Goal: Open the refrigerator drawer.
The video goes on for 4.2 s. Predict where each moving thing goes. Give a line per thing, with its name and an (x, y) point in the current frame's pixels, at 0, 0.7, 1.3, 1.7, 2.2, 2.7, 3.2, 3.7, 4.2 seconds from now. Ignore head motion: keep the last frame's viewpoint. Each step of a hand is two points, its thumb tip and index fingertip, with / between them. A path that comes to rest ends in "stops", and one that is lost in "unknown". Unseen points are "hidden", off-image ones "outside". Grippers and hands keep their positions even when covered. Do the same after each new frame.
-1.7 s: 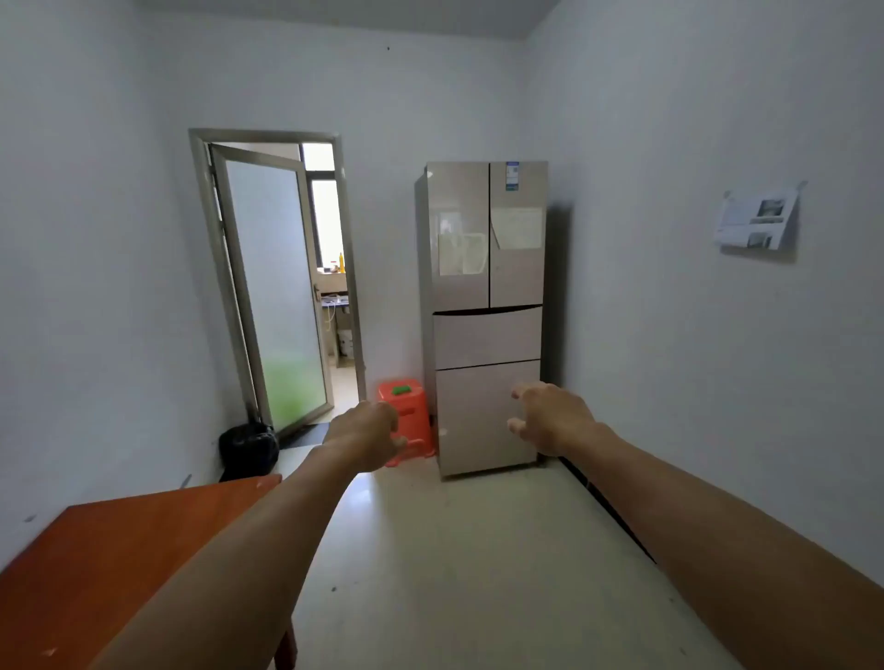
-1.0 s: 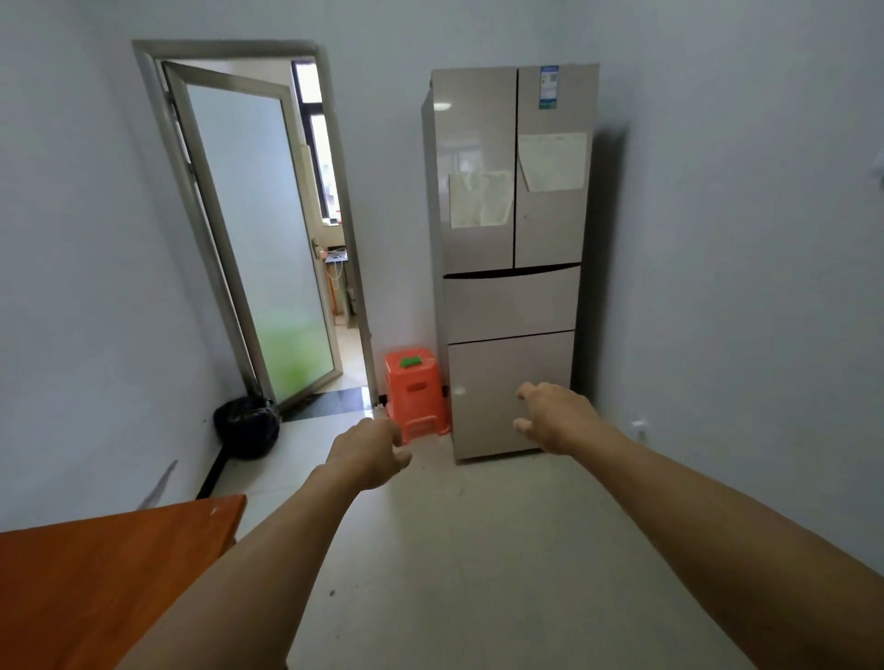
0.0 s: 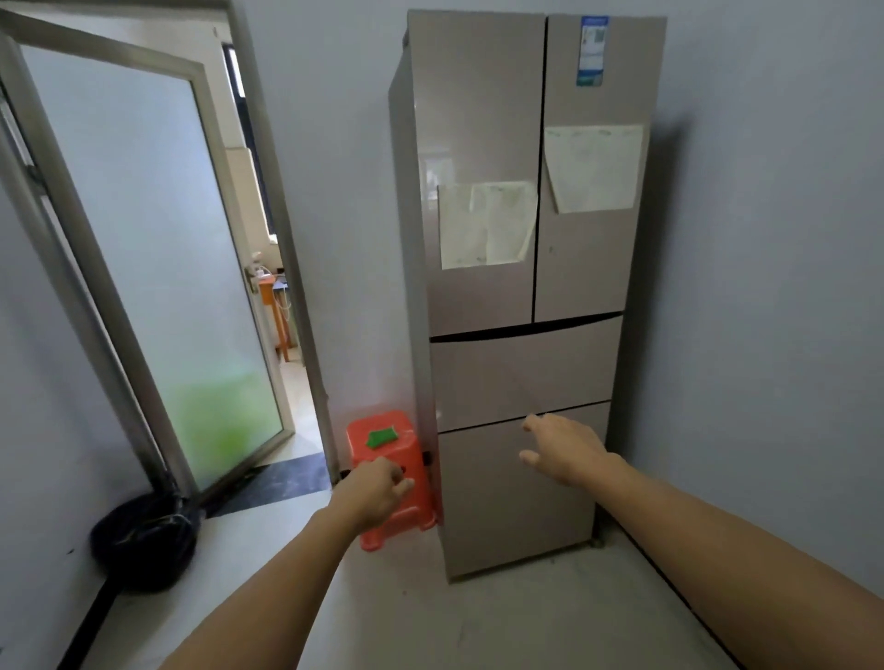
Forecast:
beige refrigerator compartment door: (525, 374) (525, 374) (530, 369) (534, 369) (567, 406) (656, 426) (702, 418) (719, 411) (721, 398)
left hand: (413, 480)/(403, 500) (436, 352)/(433, 363) (432, 320)/(434, 340) (438, 340)/(443, 360) (501, 391)/(498, 408) (597, 369)/(590, 376) (714, 361)/(717, 342) (737, 359)/(734, 339) (643, 357)/(638, 356)
right hand: (519, 450)/(524, 424) (484, 355)/(488, 345) (475, 344)/(483, 341) (482, 345)/(493, 350) (558, 359)/(577, 349) (660, 380)/(679, 366) (763, 375)/(783, 365) (788, 367)/(800, 358) (696, 342)/(691, 340)

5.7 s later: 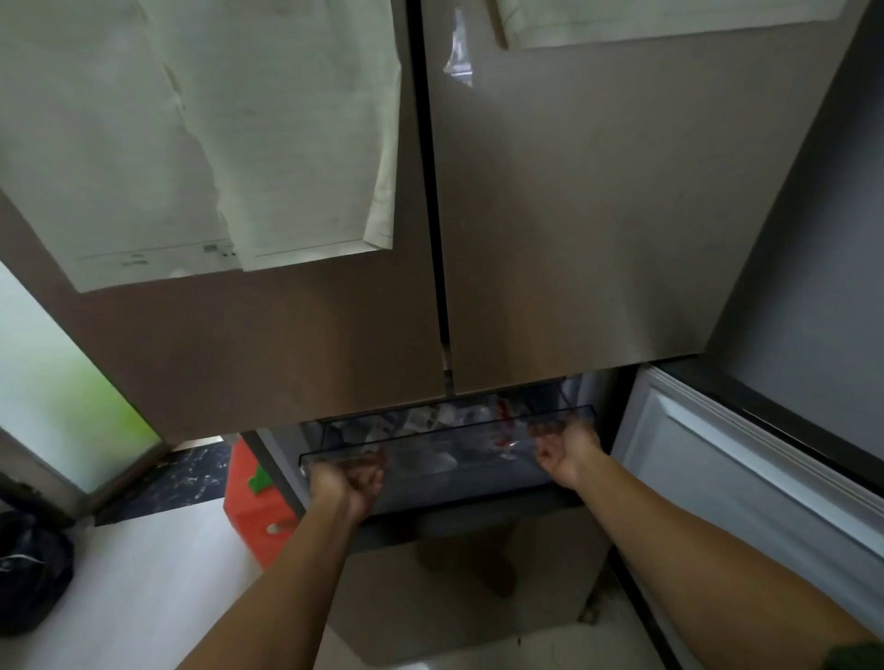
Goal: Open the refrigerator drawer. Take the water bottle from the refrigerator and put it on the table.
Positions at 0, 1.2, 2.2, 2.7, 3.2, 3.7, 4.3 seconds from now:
clear plastic refrigerator drawer: (449, 449) (472, 514) (460, 510) (460, 510) (460, 510) (460, 510) hidden
water bottle with red-and-white label: hidden (425, 506) (456, 510) (465, 514) (461, 505) hidden hidden
water bottle with red-and-white label: hidden (450, 545) (546, 489) (580, 487) (562, 469) outside hidden
left hand: (320, 460)/(370, 450) (355, 580)/(378, 605) (427, 475)/(414, 483) (454, 480)/(441, 496) (401, 417)/(381, 432) unknown
right hand: (559, 413)/(541, 416) (501, 521)/(516, 542) (512, 460)/(533, 446) (556, 446)/(580, 433) (546, 405)/(570, 409) outside unknown

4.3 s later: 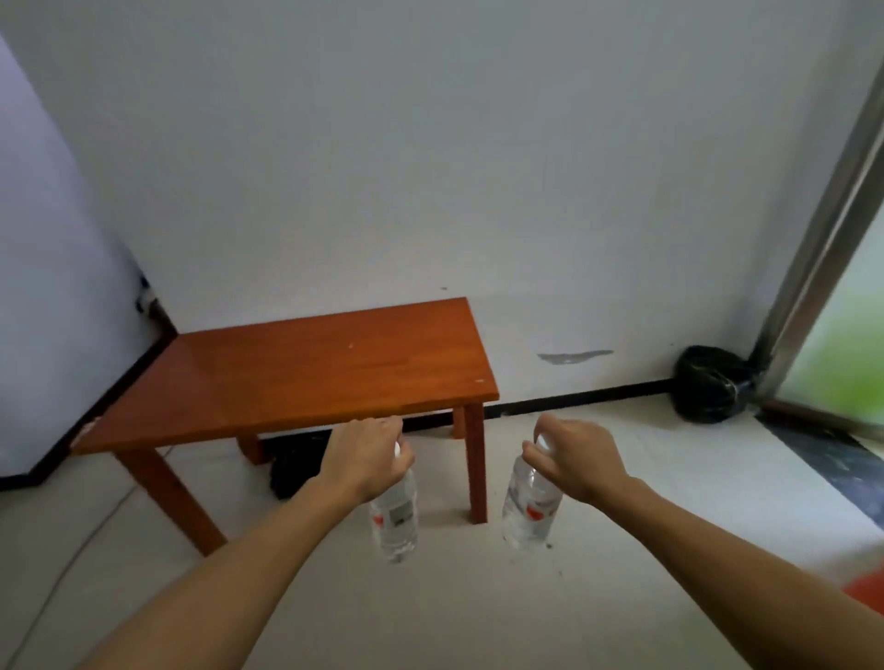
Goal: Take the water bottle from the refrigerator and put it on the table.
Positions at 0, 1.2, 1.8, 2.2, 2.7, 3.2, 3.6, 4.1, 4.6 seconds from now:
water bottle with red-and-white label: (394, 511) (118, 385) (140, 330) (157, 306) (173, 289) (168, 282) (161, 281) hidden hidden
water bottle with red-and-white label: (530, 500) (225, 368) (218, 331) (213, 313) (214, 309) (216, 310) (216, 310) hidden hidden
left hand: (413, 435)/(398, 444) (129, 358)/(120, 364) (149, 316)/(141, 318) (168, 297)/(165, 300) (189, 285)/(187, 289) (181, 273)/(184, 275) (232, 277)/(236, 279) (335, 333)/(335, 334) (530, 413)/(535, 415)
right hand: (517, 438)/(538, 438) (202, 334)/(216, 333) (199, 304)/(209, 304) (202, 292)/(208, 290) (201, 289)/(208, 285) (212, 293)/(222, 282) (252, 302)/(265, 295) (341, 362)/(361, 358) (520, 489)/(554, 497)

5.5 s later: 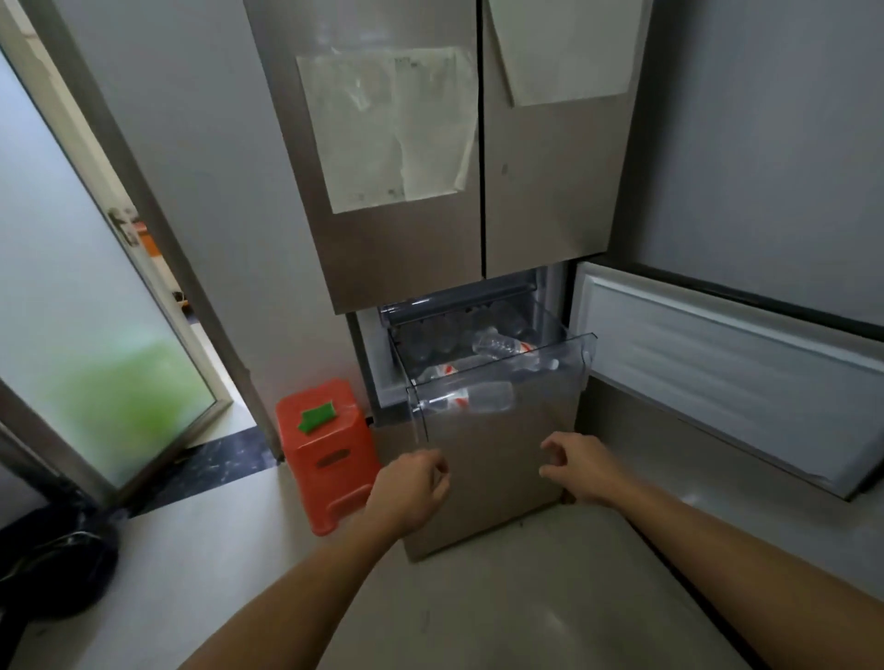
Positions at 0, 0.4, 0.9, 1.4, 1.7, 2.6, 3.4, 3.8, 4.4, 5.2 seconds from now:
water bottle with red-and-white label: (511, 349) (511, 349) (495, 346) (496, 327) (492, 305) (420, 371) (440, 400) (443, 387) outside hidden
water bottle with red-and-white label: (472, 399) (472, 399) (472, 399) (472, 399) (472, 399) (472, 399) (494, 358) (489, 306) (443, 506) hidden
left hand: (449, 472)/(446, 473) (445, 369)/(444, 370) (445, 366)/(440, 369) (443, 364)/(441, 367) (447, 353)/(446, 363) (374, 343)/(370, 368) (416, 363)/(404, 381) (420, 348)/(405, 359) outside unknown
right hand: (537, 470)/(540, 448) (503, 351)/(504, 336) (492, 350)/(489, 330) (488, 332)/(486, 304) (497, 295)/(511, 276) (431, 384)/(438, 378) (457, 354)/(463, 345) (466, 279)/(472, 278) (380, 498)/(372, 484) unknown

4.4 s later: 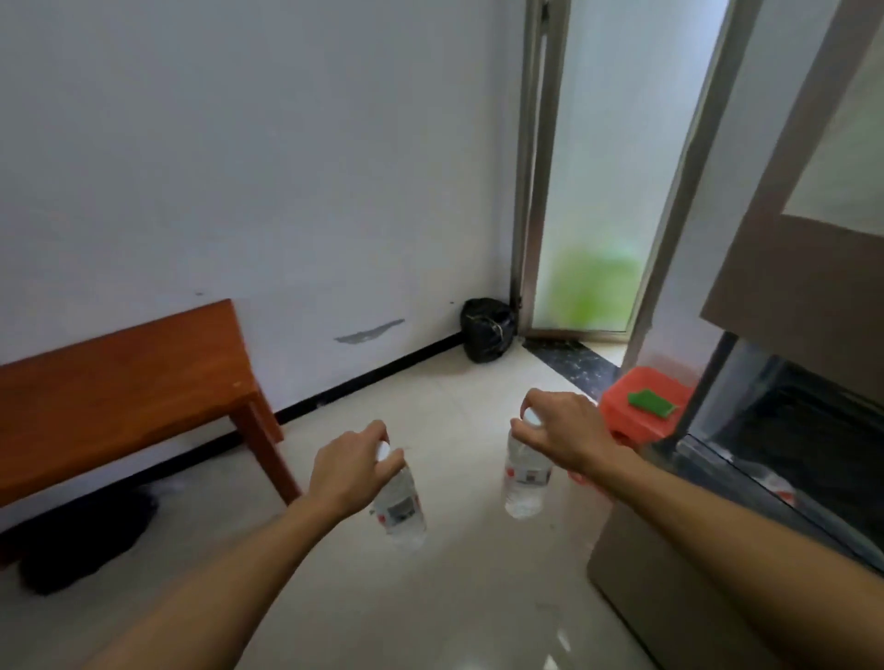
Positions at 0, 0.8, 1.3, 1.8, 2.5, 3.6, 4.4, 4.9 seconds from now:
water bottle with red-and-white label: (396, 501) outside outside outside outside outside hidden hidden
water bottle with red-and-white label: (528, 470) (32, 475) outside outside outside outside outside hidden
left hand: (406, 446)/(388, 445) outside outside outside outside outside outside (26, 414)/(45, 409)
right hand: (511, 416)/(526, 411) (33, 436)/(62, 426) outside outside outside outside outside (33, 469)/(66, 472)

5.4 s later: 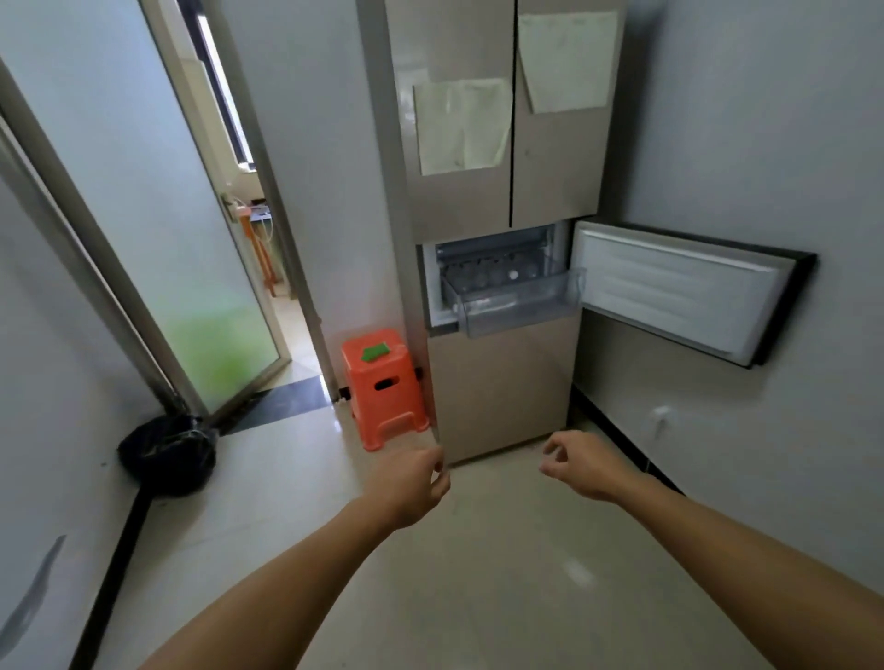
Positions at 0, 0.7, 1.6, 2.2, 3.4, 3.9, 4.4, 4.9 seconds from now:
clear plastic refrigerator drawer: (508, 287) (508, 287) (516, 284) (522, 293) (514, 309) stops
water bottle with red-and-white label: hidden (489, 294) (489, 294) (489, 294) (502, 297) (489, 294) (488, 287) (489, 261)
water bottle with red-and-white label: hidden hidden (516, 250) (516, 250) (516, 250) (516, 250) (525, 246) (542, 218)
left hand: (450, 468)/(439, 472) (492, 316)/(484, 320) (490, 297)/(481, 298) (495, 303)/(486, 303) (480, 272)/(476, 284) (474, 270)/(468, 277) (480, 262)/(473, 268) (482, 230)/(474, 236)
right hand: (536, 465)/(543, 456) (540, 318)/(542, 315) (523, 299)/(522, 297) (525, 305)/(529, 305) (522, 296)/(510, 290) (512, 271)/(512, 280) (535, 257)/(531, 268) (553, 211)/(554, 219)

